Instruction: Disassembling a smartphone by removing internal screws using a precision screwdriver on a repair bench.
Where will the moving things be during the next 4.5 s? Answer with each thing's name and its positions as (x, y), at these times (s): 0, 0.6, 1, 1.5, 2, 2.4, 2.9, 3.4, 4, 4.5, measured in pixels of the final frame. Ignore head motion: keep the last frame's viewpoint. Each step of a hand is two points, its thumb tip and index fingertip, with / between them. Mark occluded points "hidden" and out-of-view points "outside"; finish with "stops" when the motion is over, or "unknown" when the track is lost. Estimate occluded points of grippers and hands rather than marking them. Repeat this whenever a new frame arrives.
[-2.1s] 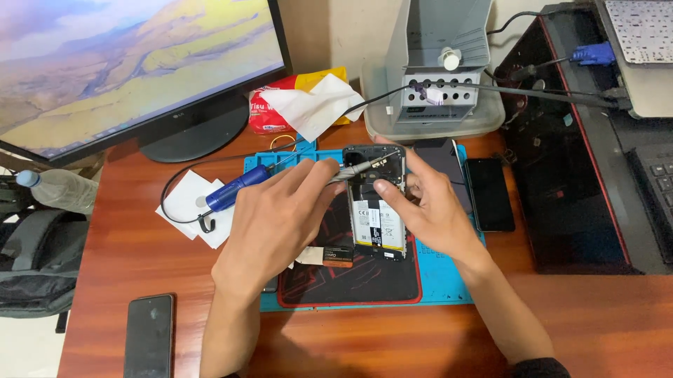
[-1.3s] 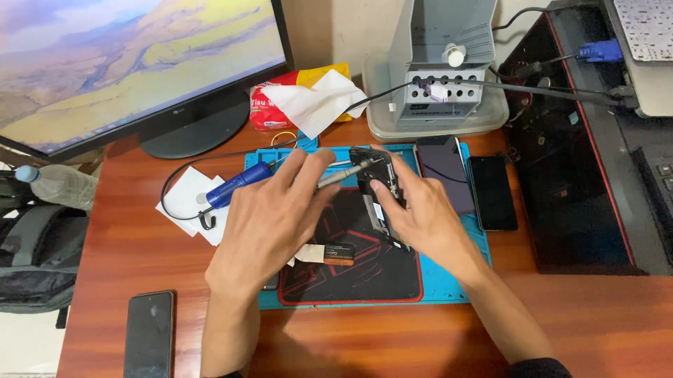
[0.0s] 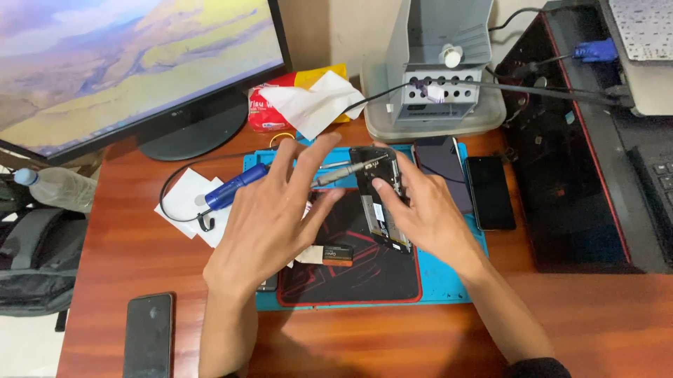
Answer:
opened smartphone with exposed white battery: (382, 202) (384, 217) (383, 217) (379, 208) (369, 206) (366, 202) (360, 212) (366, 201) (378, 230) (373, 232)
silver precision screwdriver: (341, 173) (334, 167) (353, 166) (356, 163) (365, 174) (364, 168) (330, 145) (302, 119) (327, 170) (319, 179)
black motherboard cover: (374, 170) (374, 173) (373, 177) (376, 169) (369, 160) (369, 155) (361, 167) (323, 157) (324, 199) (329, 210)
left hand: (340, 188)/(334, 137) (322, 175)/(319, 164) (337, 179)/(335, 167) (360, 209)/(340, 166) (359, 199)/(351, 171) (345, 184)/(348, 175) (323, 166)/(328, 166) (304, 139)/(321, 149) (325, 178)/(322, 192) (317, 191)/(309, 194)
right hand: (379, 182)/(374, 141) (380, 189)/(385, 130) (376, 197)/(366, 151) (376, 207)/(373, 158) (373, 210)/(371, 162) (375, 201)/(377, 142) (371, 203)/(360, 155) (379, 181)/(375, 146) (382, 211)/(398, 191) (376, 218)/(388, 203)

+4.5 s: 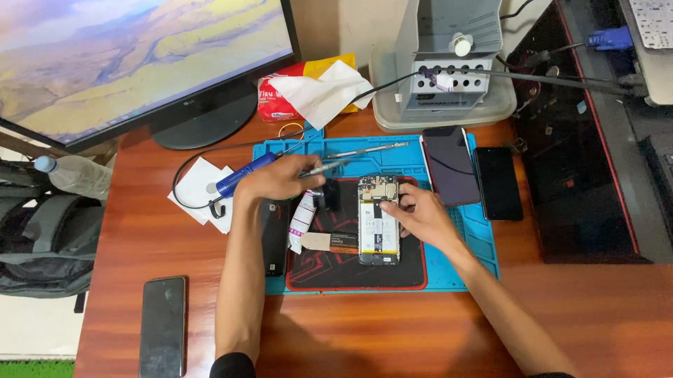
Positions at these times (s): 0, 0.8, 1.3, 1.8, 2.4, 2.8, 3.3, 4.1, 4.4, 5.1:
opened smartphone with exposed white battery: (379, 220) (338, 199) (338, 199) (338, 199) (338, 199) (372, 219) (383, 192) (411, 95) (421, 100) (409, 106)
silver precision screwdriver: (326, 168) (330, 172) (281, 122) (289, 132) (337, 181) (340, 189) (340, 174) (349, 190) stops
left hand: (323, 180)/(316, 182) (335, 179)/(332, 177) (281, 136)/(279, 145) (287, 150)/(290, 158) (342, 190)/(341, 199) (346, 202)/(345, 206) (338, 188)/(354, 194) (330, 204)/(340, 180) (335, 200)/(341, 178) (311, 206)/(354, 185)
right hand: (381, 207)/(394, 193) (385, 214)/(388, 223) unknown

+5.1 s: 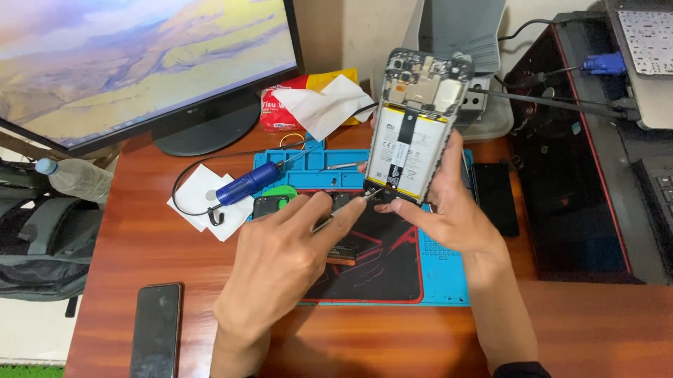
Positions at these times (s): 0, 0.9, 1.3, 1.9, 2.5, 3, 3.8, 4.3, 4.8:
opened smartphone with exposed white battery: (415, 128) (386, 137) (391, 133) (399, 132) (404, 130) (419, 136) (411, 138) stops
silver precision screwdriver: (352, 206) (346, 202) (345, 200) (341, 202) (346, 199) (338, 195) (365, 205) (357, 195) (362, 194)
left hand: (313, 219)/(356, 200) (346, 210)/(316, 228) (343, 203)/(329, 189) (338, 210)/(340, 168) (335, 207)/(317, 208) (333, 200)/(324, 194) (347, 211)/(332, 216) (347, 204)/(336, 197) (351, 205)/(337, 202)
right hand: (389, 201)/(418, 127) (378, 204)/(405, 127) (379, 199)/(408, 123) (384, 196)/(410, 123) (385, 199)/(410, 123) (414, 189)/(416, 110) (394, 190)/(409, 123) (415, 177)/(421, 117) (403, 177)/(415, 118)

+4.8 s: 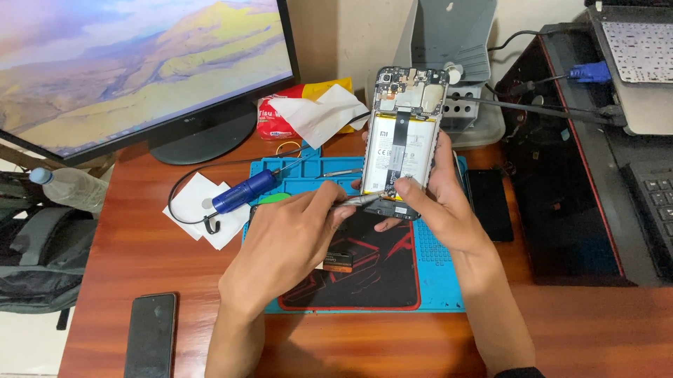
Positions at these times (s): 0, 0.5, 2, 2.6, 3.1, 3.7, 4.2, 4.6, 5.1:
opened smartphone with exposed white battery: (404, 143) (410, 139) (387, 147) (388, 143) (394, 142) (404, 142) (404, 143) (413, 137) (416, 133)
silver precision screwdriver: (357, 201) (353, 210) (349, 211) (351, 206) (347, 213) (351, 216) (363, 193) (360, 201) (360, 209)
left hand: (347, 211)/(333, 209) (347, 220)/(339, 210) (341, 218)/(340, 197) (342, 199)/(338, 181) (342, 228)/(337, 197) (340, 222)/(330, 216) (345, 201)/(346, 187) (341, 207)/(339, 204) (341, 213)/(346, 206)
right hand: (397, 183)/(408, 126) (430, 168)/(421, 119) (380, 210)/(402, 135) (379, 207)/(402, 128) (383, 212)/(403, 131) (398, 215)/(408, 121) (404, 213)/(410, 119) (410, 210)/(420, 115) (401, 209)/(427, 112)

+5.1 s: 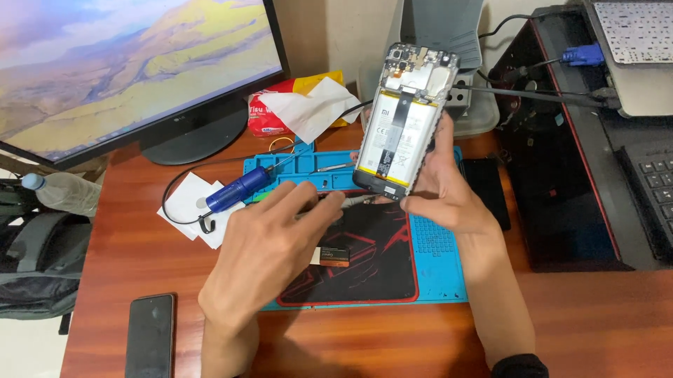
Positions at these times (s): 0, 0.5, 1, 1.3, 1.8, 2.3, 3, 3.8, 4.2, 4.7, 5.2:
opened smartphone with exposed white battery: (405, 123) (391, 130) (386, 132) (389, 130) (389, 131) (396, 128) (403, 128) (403, 128) (398, 130) (398, 127) (400, 125)
left hand: (331, 207)/(336, 199) (338, 218)/(331, 197) (332, 201)/(335, 174) (330, 209)/(339, 178) (330, 210)/(337, 184) (331, 207)/(307, 215) (333, 199)/(325, 188) (336, 205)/(321, 209) (345, 208)/(333, 201) (346, 212)/(329, 212) (351, 217)/(327, 224)
right hand: (393, 201)/(415, 100) (399, 206)/(409, 111) (398, 208)/(400, 112) (397, 206)/(401, 114) (394, 206)/(403, 111) (408, 203)/(403, 107) (400, 179)/(409, 106) (397, 182)/(408, 107) (405, 182)/(401, 108) (430, 160)/(408, 101) (418, 163)/(411, 104)

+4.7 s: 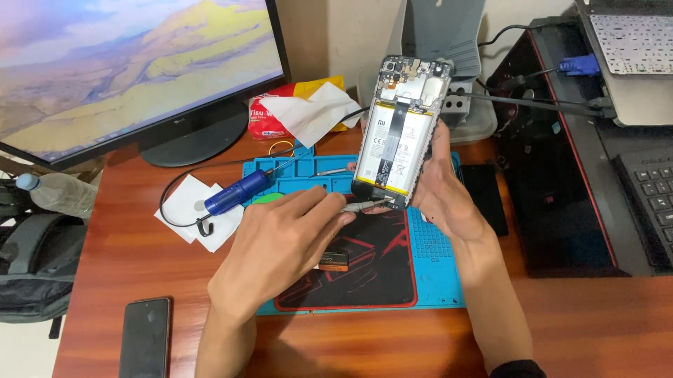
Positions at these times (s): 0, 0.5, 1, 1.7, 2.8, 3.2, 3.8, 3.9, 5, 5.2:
opened smartphone with exposed white battery: (401, 132) (403, 130) (420, 125) (414, 124) (409, 125) (407, 125) (414, 128) (414, 128) (404, 131) (408, 129)
silver precision screwdriver: (356, 207) (361, 212) (343, 214) (347, 206) (338, 203) (337, 202) (342, 190) (342, 192) (354, 195) (344, 194)
left hand: (349, 216)/(331, 216) (353, 221)/(329, 228) (329, 222)/(314, 226) (316, 211)/(329, 216) (330, 214)/(342, 168) (333, 208)/(333, 176) (328, 197)/(320, 192) (328, 197)/(322, 192) (330, 199)/(331, 198) (337, 203)/(330, 195)
right hand: (433, 165)/(411, 107) (420, 169)/(413, 110) (418, 204)/(432, 103) (395, 198)/(429, 110) (391, 191)/(422, 112) (392, 194)/(418, 112) (409, 179)/(426, 107) (408, 177)/(425, 106) (394, 180)/(408, 109) (403, 176)/(417, 110)

